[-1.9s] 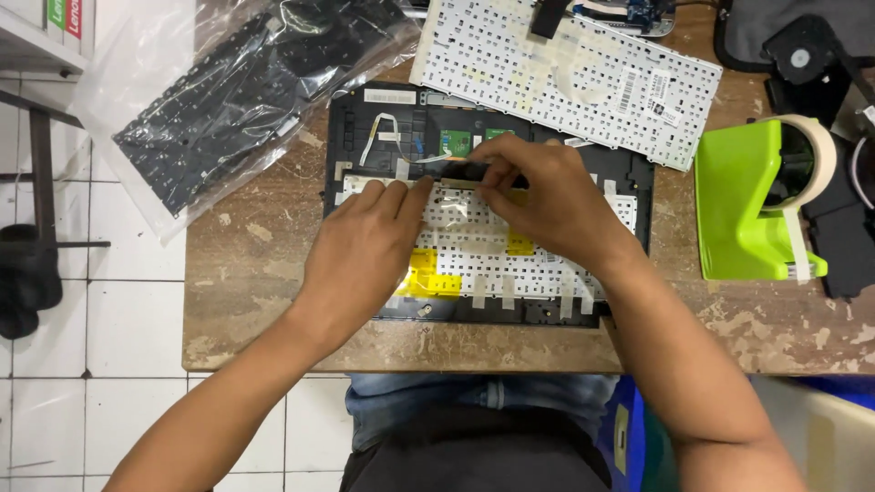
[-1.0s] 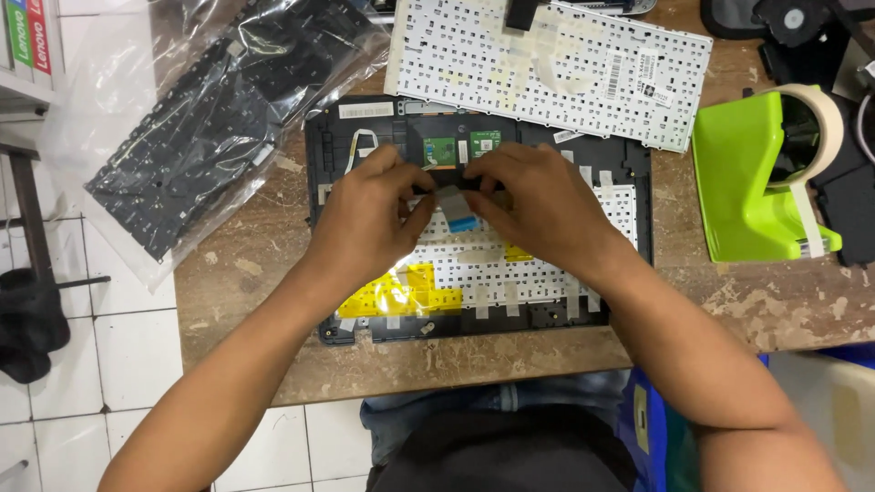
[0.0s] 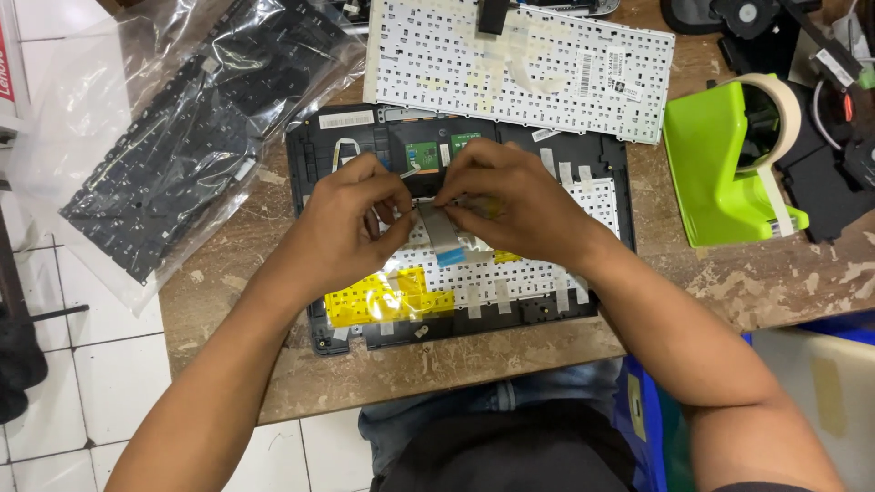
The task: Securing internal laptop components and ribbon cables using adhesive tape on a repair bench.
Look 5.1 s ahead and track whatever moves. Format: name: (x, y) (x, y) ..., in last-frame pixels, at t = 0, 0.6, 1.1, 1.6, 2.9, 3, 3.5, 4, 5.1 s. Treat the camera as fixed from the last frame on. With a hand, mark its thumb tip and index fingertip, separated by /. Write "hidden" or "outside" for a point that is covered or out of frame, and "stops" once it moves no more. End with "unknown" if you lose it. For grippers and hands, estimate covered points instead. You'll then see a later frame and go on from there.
flat ribbon cable with blue tip: (440, 234) (437, 250) (445, 209) (443, 241) (441, 239) (439, 231) (438, 219) (436, 187) (439, 198)
left hand: (408, 218)/(408, 214) (401, 206)/(405, 199) (408, 212)/(411, 186) (418, 214)/(431, 196) (417, 214)/(441, 201) (417, 215)/(441, 201) (416, 206)/(438, 193) (409, 199)/(410, 196) (366, 287)/(406, 234)
right hand: (448, 209)/(439, 205) (451, 220)/(437, 212) (474, 213)/(451, 183) (462, 200)/(445, 194) (491, 195)/(481, 183) (503, 197)/(490, 182) (503, 210)/(489, 192) (507, 208)/(496, 208) (441, 295)/(431, 265)

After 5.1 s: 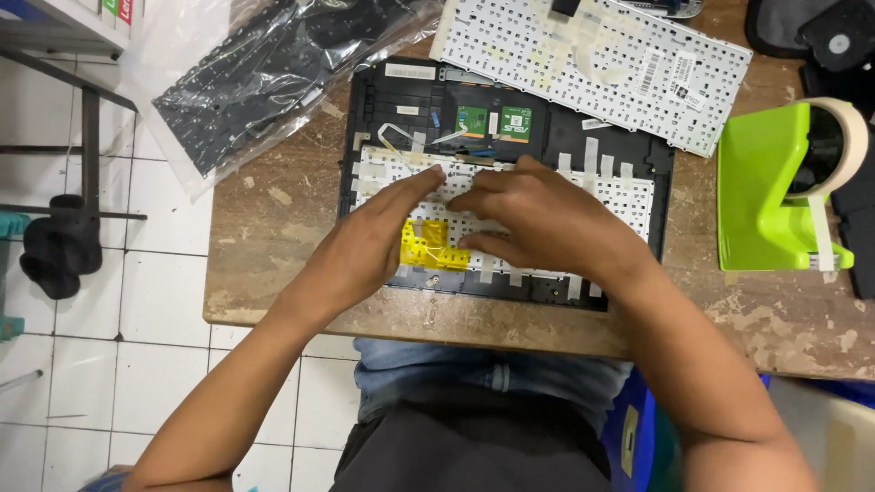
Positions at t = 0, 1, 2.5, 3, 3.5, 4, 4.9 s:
left hand: (391, 220)/(439, 180) (389, 237)/(431, 173) (424, 244)/(450, 198) (478, 250)/(479, 184) (477, 248)/(488, 186) (482, 249)/(478, 209) (467, 262)/(493, 235)
right hand: (458, 245)/(456, 217) (444, 247)/(446, 249) (496, 264)/(500, 254) (498, 250)/(471, 223) (519, 261)/(515, 256) (542, 250)/(520, 225) (521, 227)/(504, 216)

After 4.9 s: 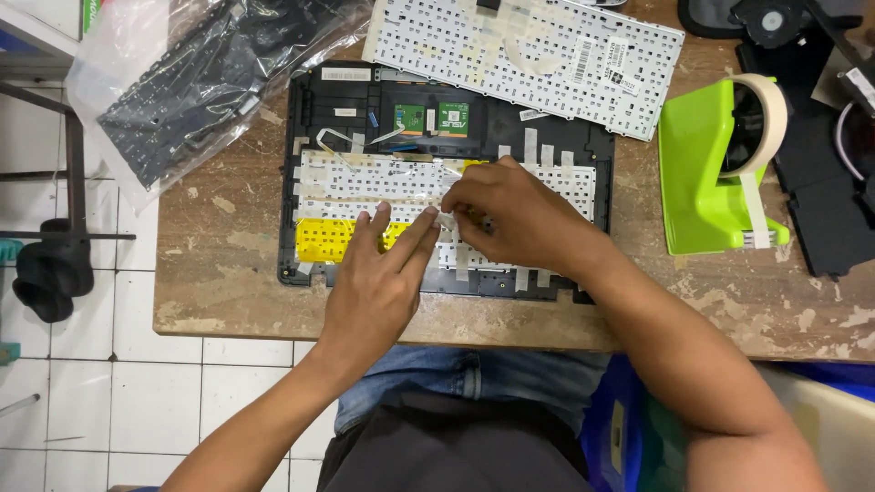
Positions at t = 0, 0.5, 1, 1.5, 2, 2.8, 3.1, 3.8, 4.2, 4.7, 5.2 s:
left hand: (412, 259)/(436, 230) (413, 265)/(439, 223) (410, 255)/(435, 222) (418, 246)/(418, 208) (433, 258)/(420, 216) (466, 279)/(449, 222) (467, 282)/(453, 223) (480, 296)/(470, 233) (475, 322)/(476, 232) (455, 307)/(431, 221) (444, 298)/(399, 210)
right hand: (461, 221)/(442, 210) (462, 223)/(449, 213) (456, 216)/(443, 215) (469, 210)/(451, 218) (470, 206)/(462, 213) (483, 170)/(471, 157) (482, 164)/(466, 156) (482, 219)/(470, 189) (481, 242)/(461, 187) (472, 235)/(458, 185) (448, 224)/(432, 175)

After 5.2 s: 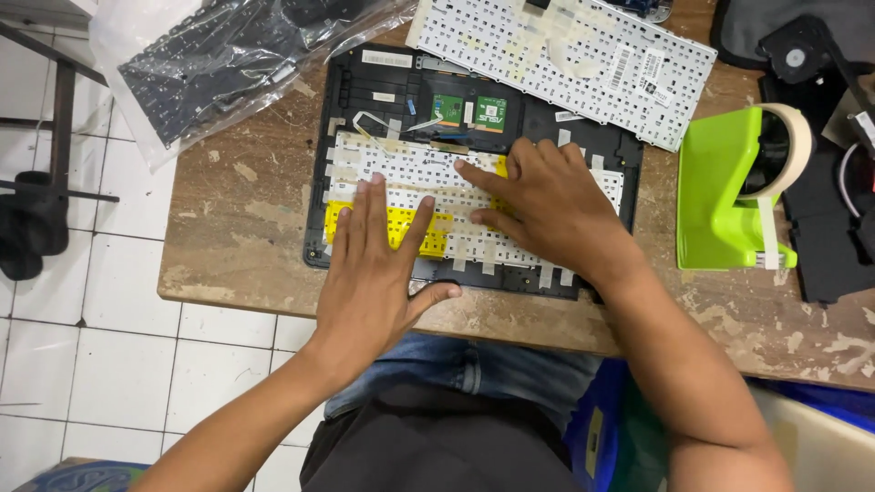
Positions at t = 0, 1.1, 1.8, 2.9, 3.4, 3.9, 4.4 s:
flat ribbon cable with blue tip: (450, 141) (465, 135) (450, 78) (452, 91) (452, 82) stops
left hand: (462, 289)/(428, 197) (456, 172)/(459, 168) (457, 148)/(469, 151) (439, 177)/(442, 166) (442, 164)/(442, 169) (416, 172)/(450, 158) (439, 210)/(449, 172)
right hand: (474, 216)/(462, 165) (511, 193)/(521, 158) (518, 170)/(515, 163) (516, 168)/(496, 152) (489, 186)/(484, 181) (504, 177)/(486, 178) (510, 178)/(486, 176)

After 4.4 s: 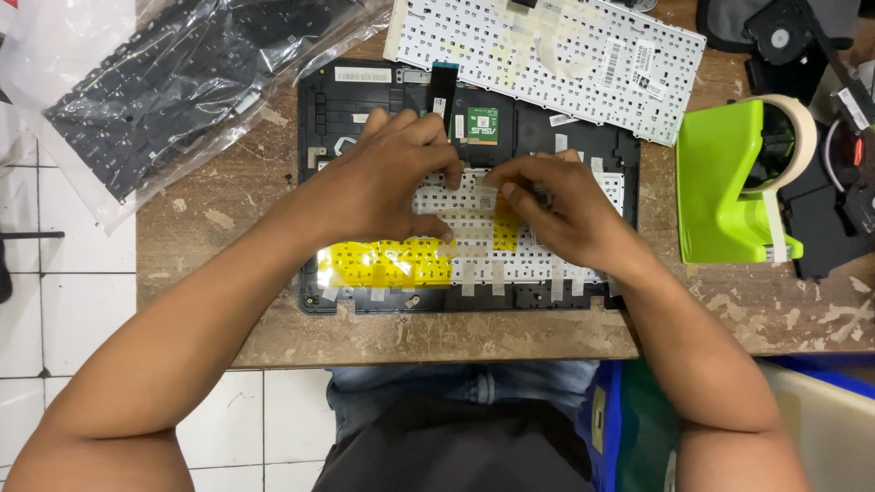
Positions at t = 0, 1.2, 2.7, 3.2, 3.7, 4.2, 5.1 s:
left hand: (441, 235)/(446, 194) (453, 201)/(448, 202) (452, 194)/(459, 185) (464, 200)/(454, 193) (468, 202)/(461, 178) (466, 196)/(459, 170) (467, 199)/(470, 175)
right hand: (512, 193)/(485, 192) (497, 201)/(488, 192) (500, 193)/(501, 188) (497, 195)/(503, 190) (498, 193)/(504, 185) (548, 110)/(587, 20) (548, 128)/outside

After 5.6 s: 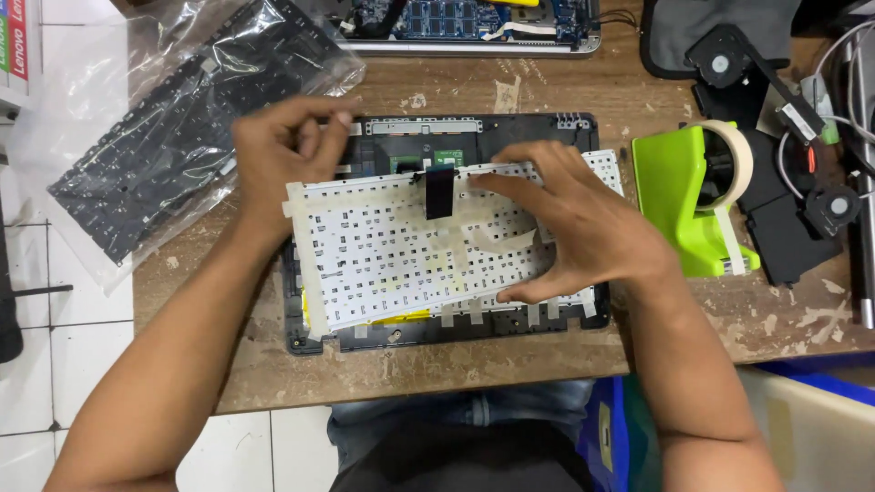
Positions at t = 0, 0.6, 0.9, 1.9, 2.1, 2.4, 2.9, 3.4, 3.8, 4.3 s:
white-backed keyboard with masking tape and black ribbon: (462, 238) (461, 245) (459, 243) (453, 246) (456, 246) (453, 244) (459, 248) (496, 241) (506, 239) (509, 235)
left hand: (342, 118)/(350, 109) (423, 249)/(426, 194) (403, 191)/(401, 193) (402, 165)/(381, 207) (403, 165)/(382, 206) (394, 169)/(396, 193) (400, 158)/(404, 187) (384, 156)/(384, 186) (359, 263)/(375, 219) (358, 240)/(352, 245)
right hand: (504, 299)/(472, 188) (478, 304)/(454, 201) (468, 233)/(460, 192) (437, 261)/(435, 204) (445, 233)/(447, 218) (449, 213)/(447, 216) (436, 235)/(441, 202) (485, 196)/(461, 194) (497, 194)/(473, 192) (504, 183)/(479, 183)

